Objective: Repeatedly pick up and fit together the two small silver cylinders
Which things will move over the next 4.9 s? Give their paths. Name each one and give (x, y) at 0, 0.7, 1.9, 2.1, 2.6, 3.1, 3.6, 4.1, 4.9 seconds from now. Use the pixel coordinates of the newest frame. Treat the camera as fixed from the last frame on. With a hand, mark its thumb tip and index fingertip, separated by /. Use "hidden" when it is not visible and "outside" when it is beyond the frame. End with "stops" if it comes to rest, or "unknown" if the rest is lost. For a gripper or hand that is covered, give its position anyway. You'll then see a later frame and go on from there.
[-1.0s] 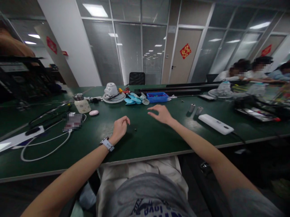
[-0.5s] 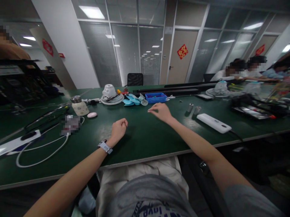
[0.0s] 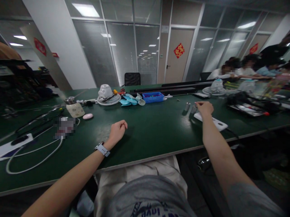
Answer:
small silver cylinder: (187, 108) (187, 108) (158, 113) (141, 121) (136, 126) (134, 126) (164, 109) (186, 108) (186, 108)
tiny dark metal nut: (195, 103) (195, 105) hidden hidden hidden (131, 130) stops
left hand: (123, 126)/(127, 129) (124, 126)/(127, 129) (125, 127)/(129, 129) (131, 125)/(133, 123) (134, 122)/(130, 118) (133, 130)/(130, 123) (122, 122)/(127, 121) (124, 124)/(128, 126) (123, 124)/(126, 130)
right hand: (196, 104)/(198, 104) (196, 105)/(197, 105) (156, 114)/(160, 113) (141, 125)/(143, 121) (133, 132)/(133, 127) (133, 131)/(132, 125) (162, 112)/(163, 109) (182, 104)/(182, 102) (133, 131)/(132, 130)

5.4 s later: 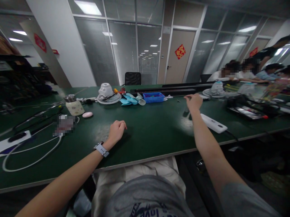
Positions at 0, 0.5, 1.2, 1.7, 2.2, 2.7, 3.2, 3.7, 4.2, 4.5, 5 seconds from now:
small silver cylinder: (192, 113) (192, 113) (193, 113) (178, 112) (135, 126) (134, 127) (134, 127) (173, 114) (193, 113) stops
tiny dark metal nut: (184, 97) (190, 104) hidden hidden hidden (133, 121) (132, 129) (132, 130) (132, 130) (132, 130) (141, 118)
left hand: (123, 124)/(126, 130) (124, 124)/(126, 130) (124, 124)/(126, 130) (124, 124)/(126, 130) (134, 125)/(134, 122) (132, 122)/(128, 119) (133, 130)/(132, 125) (126, 124)/(129, 123) (124, 123)/(128, 124) (122, 124)/(126, 126) (122, 125)/(125, 127)
right hand: (184, 98)/(185, 97) (191, 104)/(191, 104) (191, 108)/(195, 106) (176, 114)/(177, 111) (134, 133)/(131, 122) (133, 134)/(139, 128) (134, 134)/(137, 127) (172, 117)/(172, 113) (193, 108)/(199, 104) (155, 110)/(153, 106) (144, 118)/(143, 117)

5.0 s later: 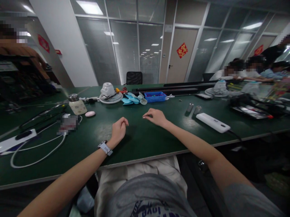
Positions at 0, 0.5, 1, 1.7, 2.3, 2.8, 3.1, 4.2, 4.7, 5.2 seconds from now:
small silver cylinder: (189, 108) (189, 108) (189, 108) (159, 111) (137, 125) (136, 125) (135, 125) (189, 108) stops
tiny dark metal nut: (143, 117) (199, 106) hidden hidden hidden (133, 127) (132, 129) (132, 129) (133, 130) (190, 102)
left hand: (124, 123)/(127, 126) (125, 126)/(128, 128) (126, 126)/(129, 129) (127, 126)/(131, 129) (135, 122)/(135, 121) (133, 127)/(132, 127) (129, 122)/(129, 119) (125, 124)/(127, 128) stops
right hand: (145, 117)/(145, 116) (201, 106)/(201, 105) (190, 104)/(195, 104) (158, 113)/(159, 110) (134, 130)/(133, 124) (137, 130)/(135, 123) (135, 130)/(133, 123) (169, 105)/(169, 102) (134, 131)/(132, 129) (192, 101)/(192, 101)

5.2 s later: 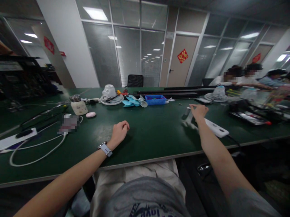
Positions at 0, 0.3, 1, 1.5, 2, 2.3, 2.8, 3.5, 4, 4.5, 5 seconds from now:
small silver cylinder: hidden hidden hidden (196, 114) (159, 118) (138, 124) (135, 128) (150, 122) (192, 116) (194, 115) (194, 115)
tiny dark metal nut: (189, 105) (189, 107) hidden hidden hidden hidden (132, 122) (131, 130) (131, 130) (131, 130) (137, 126)
left hand: (126, 126)/(128, 130) (126, 126)/(129, 130) (127, 126)/(129, 130) (127, 126)/(129, 130) (128, 127)/(131, 131) (134, 125)/(136, 122) (131, 123)/(129, 118) (122, 123)/(126, 119) (123, 128)/(125, 132) (121, 128)/(123, 131) (120, 128)/(119, 132)
right hand: (191, 104)/(192, 105) (190, 106)/(190, 107) (187, 109)/(191, 107) (193, 114)/(196, 109) (157, 123)/(155, 110) (138, 133)/(132, 118) (134, 136)/(131, 118) (148, 126)/(146, 121) (186, 112)/(189, 112) (165, 107)/(165, 103) (139, 124)/(138, 124)

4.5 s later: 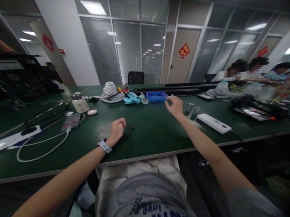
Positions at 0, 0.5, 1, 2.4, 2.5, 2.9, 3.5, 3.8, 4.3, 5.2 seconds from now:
small silver cylinder: (190, 108) (190, 108) (190, 108) (190, 108) (190, 108) (181, 108) (158, 116) (139, 122) (137, 122) (178, 106)
tiny dark metal nut: (132, 127) (138, 123) (199, 105) hidden hidden hidden hidden hidden (133, 123) (132, 127)
left hand: (122, 125)/(124, 128) (121, 125)/(120, 129) (125, 128)/(124, 131) (126, 128)/(125, 131) (126, 128)/(126, 132) (128, 128)/(130, 132) (139, 120)/(139, 119) (139, 119)/(138, 119) (133, 122)/(133, 123) (130, 119)/(131, 120)
right hand: (167, 103)/(166, 99) (140, 121)/(139, 121) (200, 106)/(203, 106) (188, 106)/(195, 106) (188, 106)/(194, 106) (179, 107)/(184, 108) (137, 125)/(139, 122) (136, 126)/(140, 122) (135, 127)/(140, 122) (176, 107)/(178, 104)

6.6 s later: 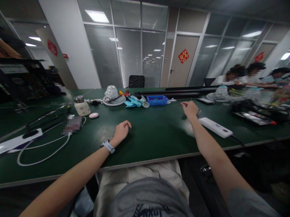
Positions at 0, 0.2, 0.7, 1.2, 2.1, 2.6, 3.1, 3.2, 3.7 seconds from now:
small silver cylinder: (198, 113) hidden hidden hidden (165, 117) (140, 128) (139, 129) (139, 129) (163, 117)
tiny dark metal nut: (181, 104) (188, 107) (188, 107) hidden hidden hidden (135, 127) (135, 130) (134, 130)
left hand: (127, 126)/(131, 128) (126, 127)/(131, 128) (127, 127)/(131, 129) (127, 127)/(131, 129) (128, 128)/(132, 129) (139, 125)/(136, 117) (135, 127)/(131, 119) (136, 130)/(133, 122) (127, 125)/(131, 121)
right hand: (181, 104)/(181, 103) (189, 106)/(189, 106) (189, 107)/(189, 107) (188, 109)/(191, 106) (163, 120)/(164, 111) (139, 134)/(137, 119) (138, 135)/(137, 119) (138, 134)/(136, 122) (162, 119)/(161, 115)

